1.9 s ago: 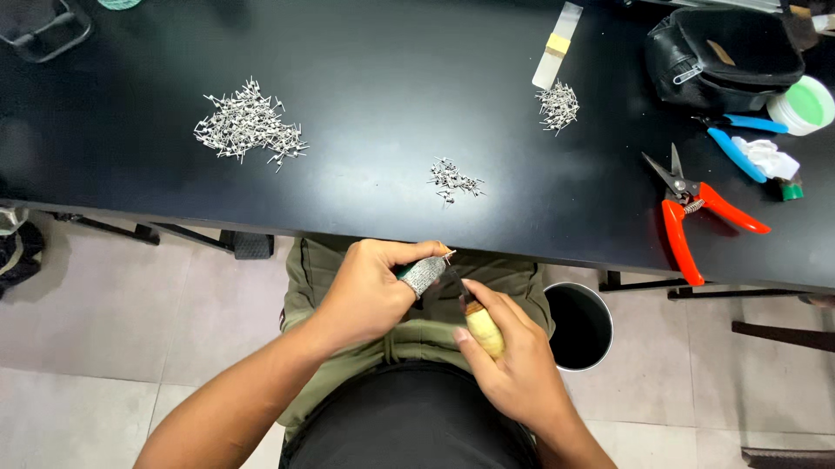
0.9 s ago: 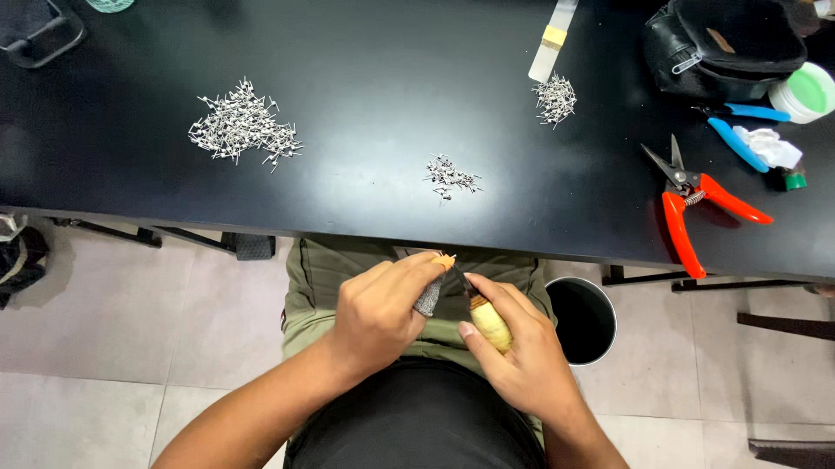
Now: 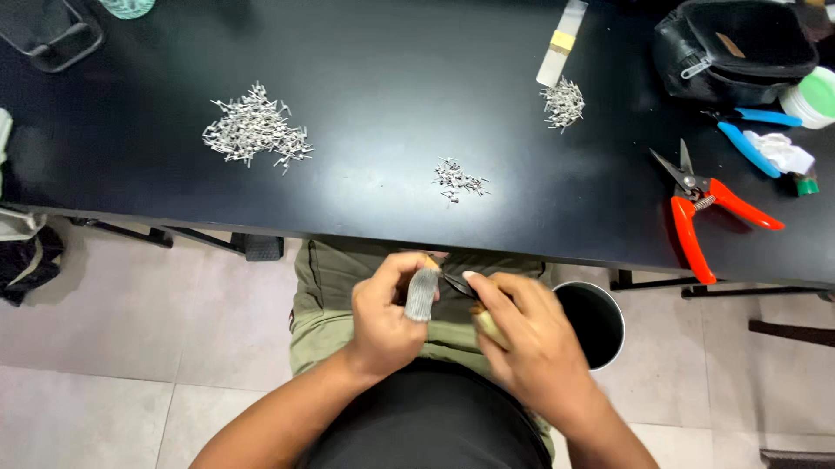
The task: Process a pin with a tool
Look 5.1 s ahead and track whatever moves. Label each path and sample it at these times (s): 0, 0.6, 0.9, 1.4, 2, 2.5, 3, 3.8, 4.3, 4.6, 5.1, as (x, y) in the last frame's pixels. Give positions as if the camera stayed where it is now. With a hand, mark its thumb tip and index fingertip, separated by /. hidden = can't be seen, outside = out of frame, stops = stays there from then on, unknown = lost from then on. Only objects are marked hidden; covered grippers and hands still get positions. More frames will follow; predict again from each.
wooden-handled metal file: (484, 318) (497, 353) (497, 360) (565, 239) (487, 171) (567, 199) (532, 283) (487, 325) (489, 328) (485, 328) (481, 325)
green-handled pin vise: hidden hidden hidden hidden (277, 166) (357, 236) (437, 307) (416, 287) hidden hidden hidden
small metal pin: (440, 306) (429, 377) (430, 375) hidden hidden hidden hidden hidden hidden hidden hidden
small metal pin: hidden hidden hidden hidden hidden hidden (479, 287) (456, 267) stops
left hand: (422, 291)/(433, 274) (411, 372)/(404, 376) (410, 371)/(408, 373) (354, 275)/(373, 243) (301, 150)/(297, 118) (453, 273)/(474, 251) (460, 307)/(485, 280) (439, 288)/(461, 265) (423, 289)/(454, 257) (408, 294)/(450, 259) (422, 283)/(458, 267)
right hand: (480, 320)/(472, 277) (478, 343)/(463, 347) (480, 362)/(463, 349) (531, 237)/(552, 192) (483, 192)/(480, 169) (508, 213)/(545, 185) (480, 288)/(500, 269) (465, 331)/(471, 283) (469, 332)/(476, 283) (465, 333)/(471, 285) (462, 330)/(467, 285)

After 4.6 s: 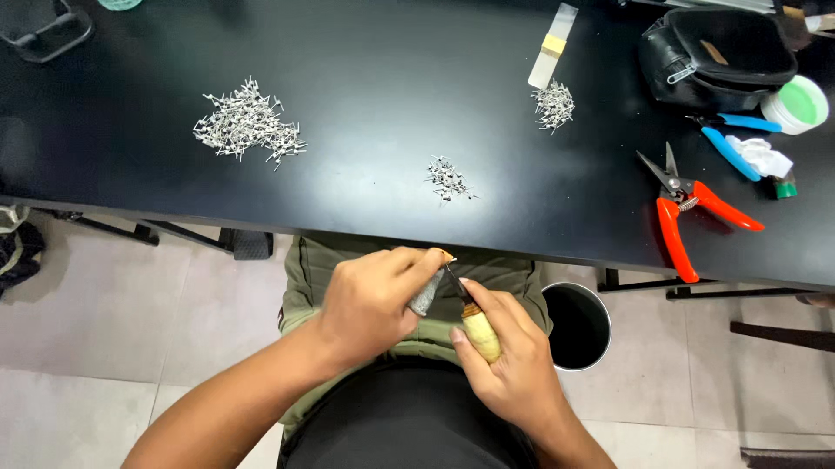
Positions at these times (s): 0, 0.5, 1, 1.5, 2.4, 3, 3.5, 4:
wooden-handled metal file: (478, 326) (473, 323) (470, 323) (541, 229) (538, 255) (494, 295) (474, 322) (473, 322)
green-handled pin vise: hidden hidden (400, 278) (285, 193) (420, 292) (407, 282) (404, 284) hidden
small metal pin: hidden hidden hidden hidden (478, 268) (450, 263) (445, 263) (440, 260)
left hand: (401, 292)/(444, 257) (416, 281)/(451, 265) (406, 286)/(448, 264) (305, 186)/(320, 163) (445, 292)/(464, 269) (445, 278)/(455, 260) (431, 283)/(448, 260) (416, 278)/(439, 254)
right hand: (457, 331)/(464, 284) (455, 328)/(459, 283) (450, 331)/(454, 283) (506, 239)/(518, 204) (487, 266)/(506, 243) (467, 307)/(492, 243) (454, 329)/(458, 281) (456, 330)/(460, 281)

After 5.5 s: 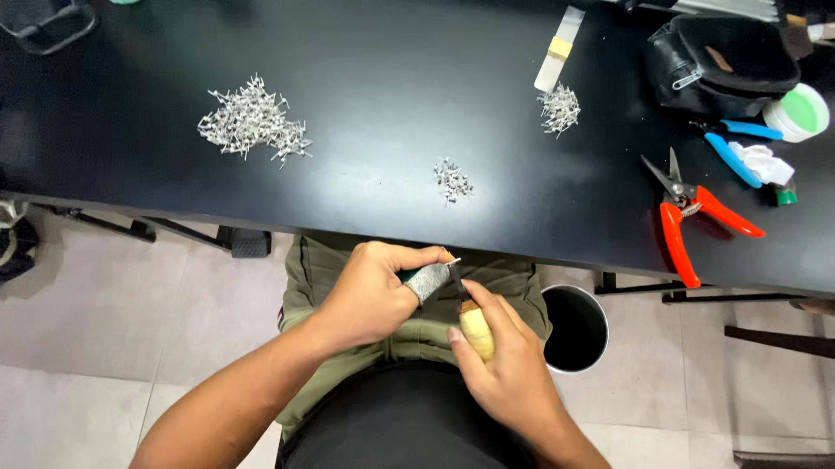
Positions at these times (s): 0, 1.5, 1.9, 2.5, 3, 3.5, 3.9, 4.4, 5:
wooden-handled metal file: (474, 323) (524, 169) (533, 278) (495, 314) (481, 328) (483, 326) (484, 330) (479, 329) (474, 331)
green-handled pin vise: (407, 275) (403, 261) (434, 299) (408, 284) (409, 290) hidden hidden hidden (408, 286)
small metal pin: hidden hidden (478, 287) (450, 263) (451, 271) (454, 264) (453, 267) stops
left hand: (417, 285)/(456, 266) (436, 257)/(448, 234) (458, 297)/(479, 281) (442, 282)/(457, 259) (449, 288)/(457, 265) (410, 286)/(445, 257) (422, 290)/(449, 266) (442, 280)/(458, 274) (410, 296)/(451, 271)
right hand: (456, 332)/(463, 286) (480, 187)/(494, 161) (479, 286)/(500, 260) (468, 323)/(488, 262) (461, 335)/(465, 286) (464, 334)/(468, 284) (464, 338)/(468, 288) (460, 335)/(464, 288) (456, 341)/(462, 293)

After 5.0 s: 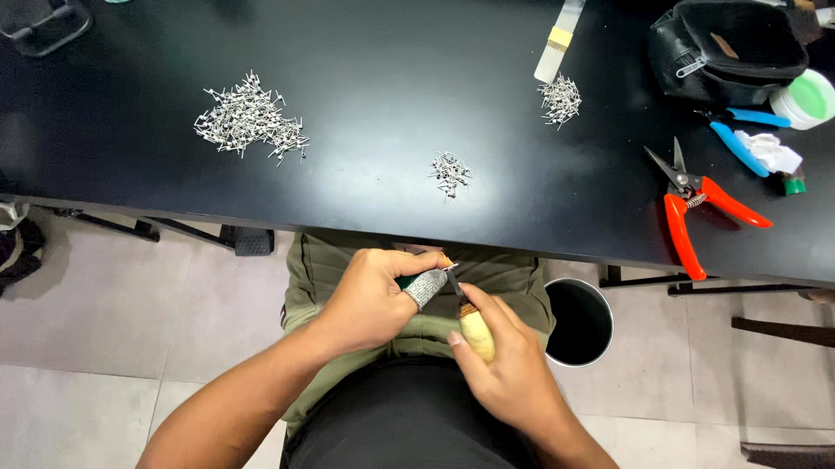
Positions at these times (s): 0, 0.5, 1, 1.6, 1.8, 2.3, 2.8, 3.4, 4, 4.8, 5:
wooden-handled metal file: (474, 326) (477, 330) (550, 277) (489, 197) (554, 174) (440, 159) (572, 236) (537, 285) (489, 325) (485, 319) (486, 317)
green-handled pin vise: (406, 281) (405, 281) (374, 252) (288, 186) (335, 210) (361, 239) (423, 286) (438, 301) (413, 283) hidden hidden
small metal pin: hidden hidden hidden hidden hidden hidden hidden (477, 290) (455, 261) stops
left hand: (408, 291)/(450, 265) (425, 287)/(452, 269) (391, 258)/(412, 239) (311, 177)/(317, 141) (360, 205)/(367, 170) (387, 232)/(397, 200) (453, 281)/(468, 258) (447, 309)/(474, 288) (450, 279)/(460, 258) (413, 285)/(450, 250) (398, 296)/(455, 264)
right hand: (455, 336)/(461, 288) (457, 342)/(461, 291) (507, 278)/(519, 237) (501, 219)/(471, 197) (525, 198)/(527, 168) (446, 180)/(442, 157) (512, 242)/(537, 217) (488, 286)/(506, 271) (458, 335)/(472, 285) (466, 328)/(474, 278) (466, 320)/(471, 275)

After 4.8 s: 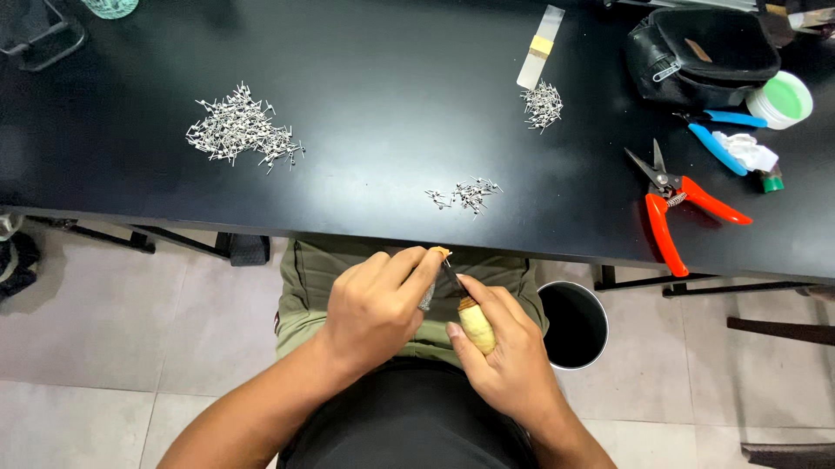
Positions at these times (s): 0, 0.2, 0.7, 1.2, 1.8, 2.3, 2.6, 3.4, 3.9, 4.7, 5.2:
wooden-handled metal file: (472, 319) (473, 317) (471, 319) (475, 324) (473, 323) (471, 329) (469, 330) (545, 293) (509, 174) (534, 279) (486, 321)
green-handled pin vise: hidden hidden hidden (396, 280) (397, 283) (395, 282) (393, 282) (381, 273) (251, 172) (437, 297) (406, 279)
small metal pin: hidden hidden hidden hidden hidden hidden hidden hidden hidden (477, 288) (446, 259)
left hand: (401, 286)/(435, 252) (387, 298)/(443, 266) (398, 290)/(438, 255) (409, 286)/(441, 260) (412, 290)/(441, 261) (439, 279)/(448, 271) (403, 291)/(437, 260) (412, 273)/(430, 259) (270, 163)/(268, 120) (449, 305)/(473, 282) (441, 278)/(451, 255)
right hand: (454, 328)/(460, 279) (453, 320)/(458, 276) (452, 327)/(457, 279) (456, 333)/(458, 288) (454, 332)/(455, 288) (454, 335)/(457, 291) (451, 337)/(453, 292) (515, 303)/(534, 250) (504, 192)/(501, 177) (483, 286)/(502, 265) (461, 327)/(470, 280)

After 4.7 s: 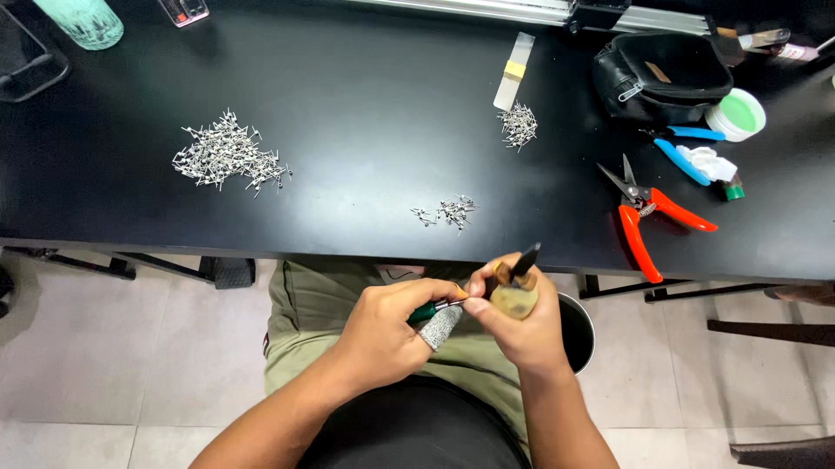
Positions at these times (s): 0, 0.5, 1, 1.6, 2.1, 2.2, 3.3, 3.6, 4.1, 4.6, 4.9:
wooden-handled metal file: (515, 290) (472, 334) (466, 333) (462, 334) (464, 332) (464, 332) (466, 335) (463, 335) (461, 339) stops
green-handled pin vise: (423, 311) (392, 295) (394, 296) hidden hidden hidden (395, 303) (393, 306) (389, 311) (380, 299) (384, 304)
small metal pin: (462, 301) (431, 274) (433, 276) (430, 275) (434, 276) (434, 276) (427, 282) (423, 283) (417, 286) (418, 280) (424, 286)
left hand: (435, 319)/(457, 295) (426, 293)/(435, 270) (429, 291)/(436, 270) (381, 310)/(424, 270) (427, 285)/(438, 282) (417, 292)/(436, 282) (418, 299)/(417, 266) (402, 300)/(429, 288) (392, 289)/(421, 273) (385, 307)/(421, 279) (403, 305)/(425, 286)
right hand: (468, 299)/(485, 278) (448, 340)/(455, 294) (445, 339)/(450, 293) (444, 341)/(448, 293) (445, 336)/(447, 292) (444, 339)/(447, 292) (448, 344)/(446, 298) (447, 344)/(446, 298) (444, 349)/(444, 302) (439, 349)/(440, 302) (437, 352)/(437, 302)

